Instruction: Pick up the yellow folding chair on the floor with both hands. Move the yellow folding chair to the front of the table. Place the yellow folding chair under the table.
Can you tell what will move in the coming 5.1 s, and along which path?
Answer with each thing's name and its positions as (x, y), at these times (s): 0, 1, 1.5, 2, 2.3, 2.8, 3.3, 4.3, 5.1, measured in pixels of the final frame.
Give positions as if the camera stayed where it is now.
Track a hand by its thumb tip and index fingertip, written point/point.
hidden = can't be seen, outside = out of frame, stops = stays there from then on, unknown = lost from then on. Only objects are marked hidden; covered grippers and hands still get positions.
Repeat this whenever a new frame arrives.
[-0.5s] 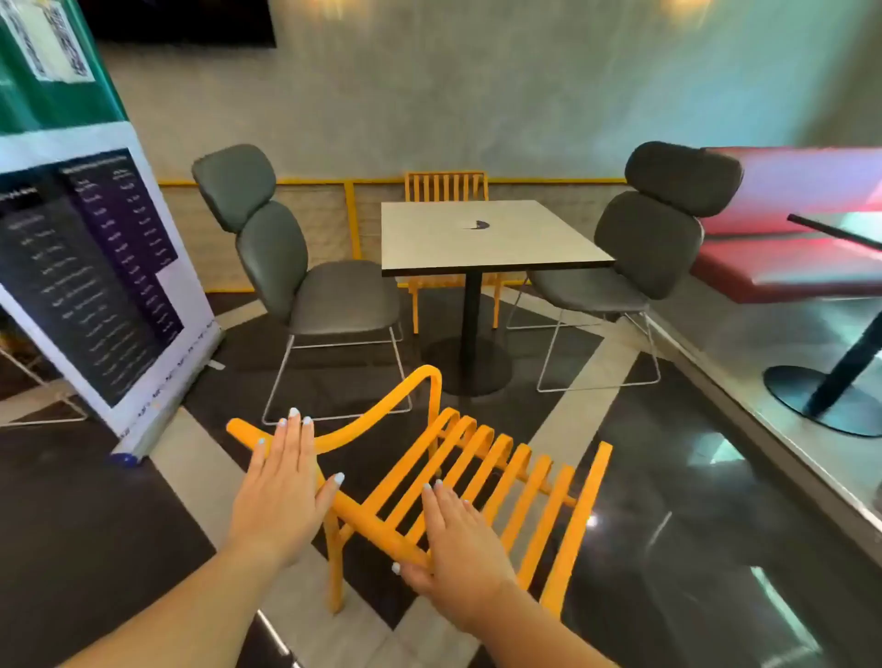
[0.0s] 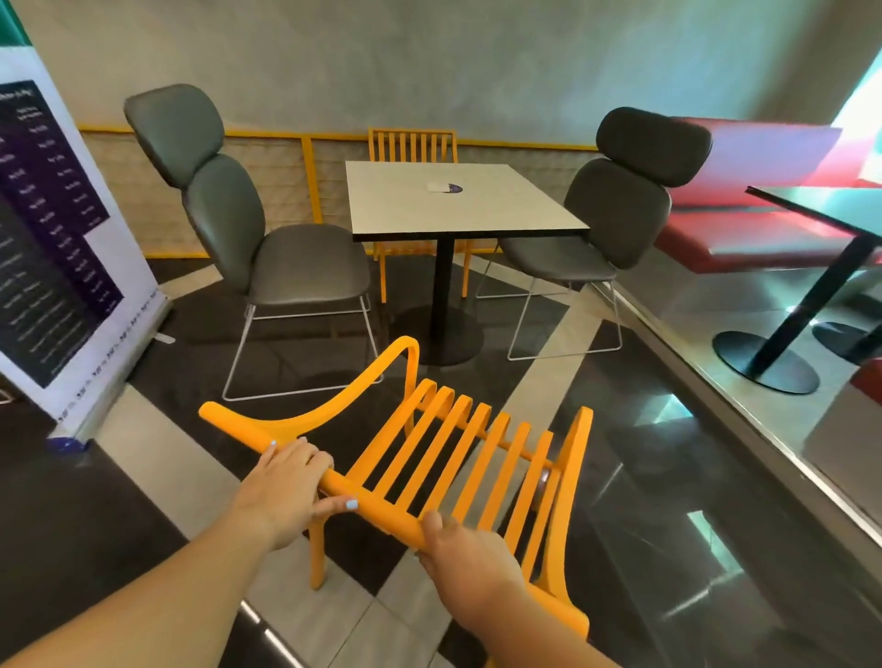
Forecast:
yellow slatted armchair: (448, 466) (633, 473) (589, 407) (514, 327) (501, 296) (483, 258) (465, 246) (484, 242) (489, 246)
left hand: (356, 498)/(337, 473) (650, 549)/(596, 534) (589, 451)/(560, 444) (504, 349)/(492, 343) (490, 311)/(485, 305) (463, 273)/(459, 268) (457, 257)/(445, 258) (484, 252)/(478, 250) (478, 256)/(465, 259)
right hand: (419, 549)/(425, 524) (725, 549)/(728, 516) (657, 444)/(660, 435) (564, 350)/(566, 346) (544, 315)/(548, 310) (511, 278)/(514, 274) (483, 266)/(491, 263) (514, 256)/(516, 254) (531, 262)/(540, 261)

